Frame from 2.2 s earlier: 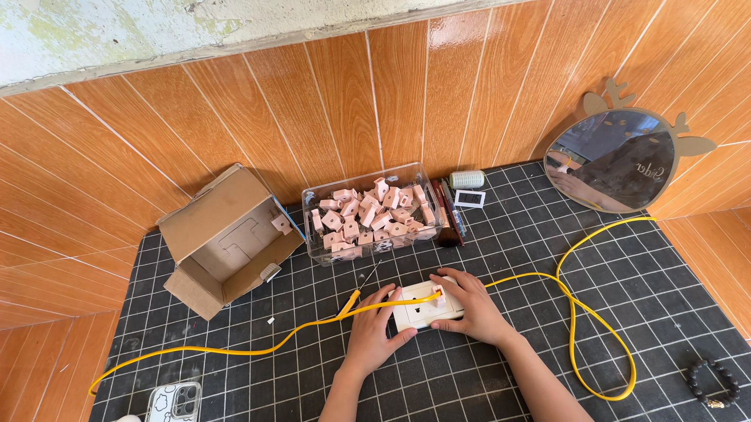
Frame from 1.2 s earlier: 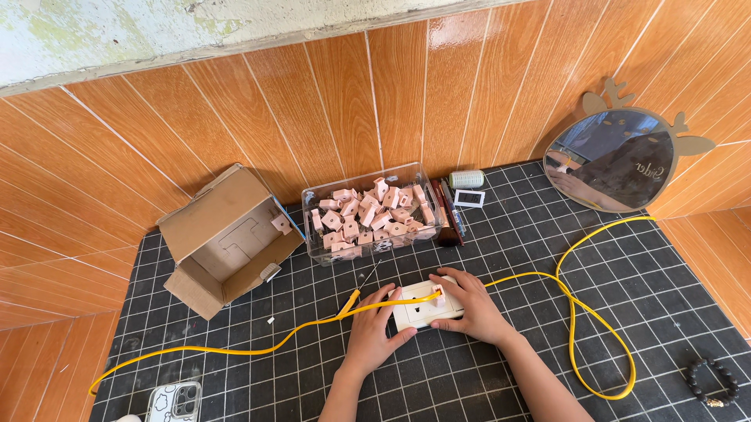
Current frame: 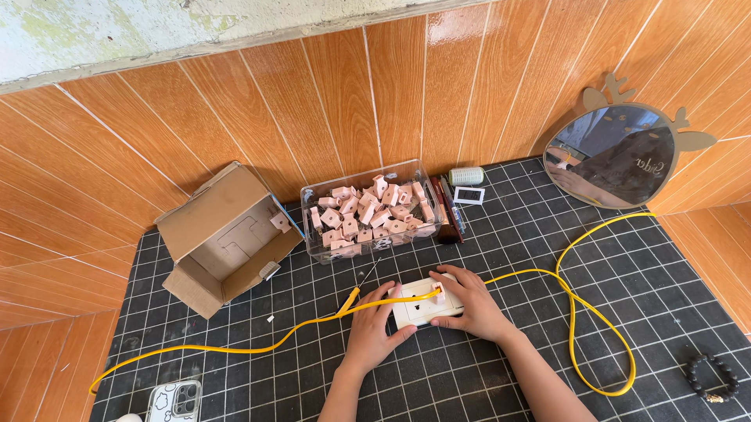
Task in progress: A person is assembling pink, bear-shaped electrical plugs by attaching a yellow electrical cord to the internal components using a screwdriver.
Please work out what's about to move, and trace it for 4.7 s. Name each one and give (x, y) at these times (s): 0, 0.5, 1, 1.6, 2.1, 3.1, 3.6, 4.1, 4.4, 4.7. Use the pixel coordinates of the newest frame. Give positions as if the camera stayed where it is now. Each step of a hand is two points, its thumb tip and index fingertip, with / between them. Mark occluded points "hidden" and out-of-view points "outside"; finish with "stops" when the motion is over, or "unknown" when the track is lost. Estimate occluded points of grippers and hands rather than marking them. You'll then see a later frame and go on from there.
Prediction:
white power strip: (425, 302) (425, 302) (424, 300) (500, 256) stops
yellow-handled screwdriver: (350, 299) (350, 299) (350, 299) (350, 299) (350, 299) (353, 289) (374, 281) (364, 290) stops
pink plug casing: (438, 291) (438, 291) (435, 303) (422, 314) (417, 305) (420, 279) (443, 273) stops
yellow plug cord: (264, 349) (264, 349) (262, 355) (254, 350) (252, 352) (258, 339) (271, 346) (271, 330) stops
yellow power strip cable: (571, 293) (571, 293) (571, 293) (640, 316) stops
left hand: (414, 327)/(400, 286) (413, 327)/(399, 286) (440, 305)/(444, 292) (411, 319)/(416, 301) (395, 325)/(411, 308) (345, 299)/(346, 287) (359, 284)/(376, 272) (367, 291)/(370, 282) stops
right hand: (431, 323)/(430, 274) (431, 323)/(432, 272) (426, 325)/(433, 282) (486, 272)/(515, 249) (414, 286)/(417, 307) (433, 275)/(416, 263) (455, 264)/(434, 255) (454, 267)/(440, 253) stops

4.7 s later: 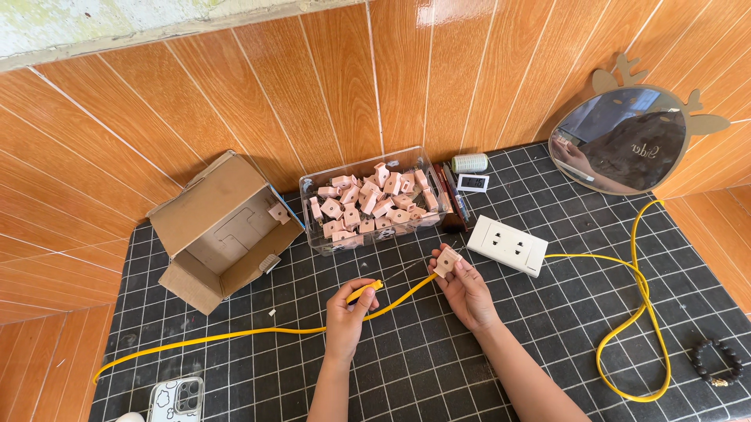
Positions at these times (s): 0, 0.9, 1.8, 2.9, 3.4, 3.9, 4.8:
yellow-handled screwdriver: (368, 288) (365, 289) (368, 294) (369, 294) (378, 298) (395, 303) (381, 301)
pink plug casing: (447, 261) (446, 270) (445, 267) (447, 267) (447, 266) (444, 268) (438, 273)
left hand: (372, 290)/(377, 281) (369, 289)/(371, 281) (375, 297)/(372, 287) (377, 297)/(376, 285) (388, 301)/(386, 289) (400, 304)/(398, 293) (386, 301)/(392, 292)
right hand: (456, 264)/(443, 245) (453, 269)/(441, 253) (454, 263)/(440, 250) (458, 261)/(441, 248) (457, 262)/(438, 249) (456, 265)/(437, 251) (436, 283)/(435, 262)

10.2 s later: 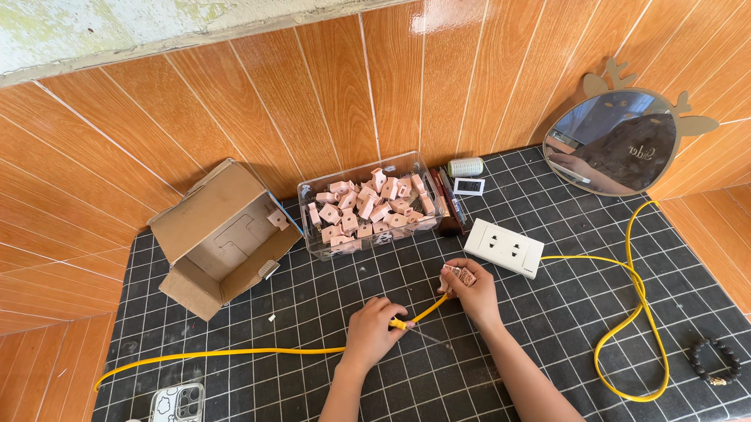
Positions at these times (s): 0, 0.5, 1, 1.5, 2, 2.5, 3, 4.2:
yellow-handled screwdriver: (400, 325) (406, 330) (398, 323) (393, 320) (385, 317) (382, 315) (380, 313) (375, 299)
left hand: (412, 327)/(405, 315) (414, 326)/(411, 322) (407, 323)/(403, 319) (404, 319)/(400, 315) (399, 316)/(397, 313) (399, 317)/(399, 320) (404, 322)/(400, 319) (384, 301)/(386, 288)
right hand: (443, 269)/(445, 267) (459, 263)/(461, 259) (453, 283)/(453, 268) (453, 288)/(454, 267) (447, 284)/(438, 271) (450, 281)/(435, 267) (441, 285)/(437, 274) (447, 272)/(441, 266)

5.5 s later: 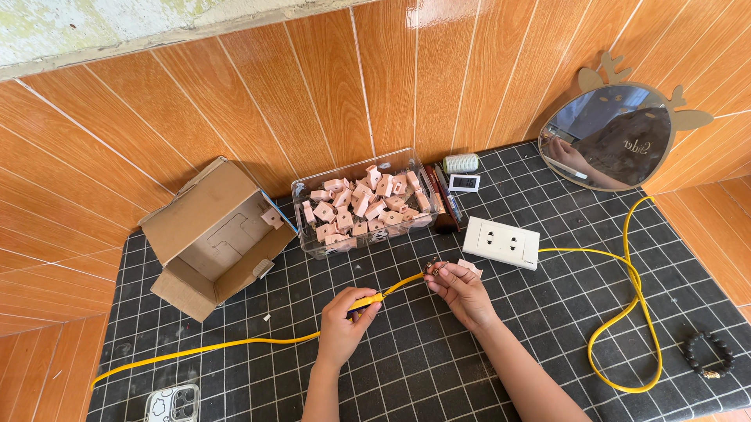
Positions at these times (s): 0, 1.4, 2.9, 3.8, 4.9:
yellow plug cord: (265, 340) (265, 343) (266, 347) (265, 365) (264, 354)
left hand: (378, 306)/(377, 296) (381, 307)/(382, 295) (383, 305)/(381, 302) (391, 314)/(384, 326) (377, 302)/(374, 284)

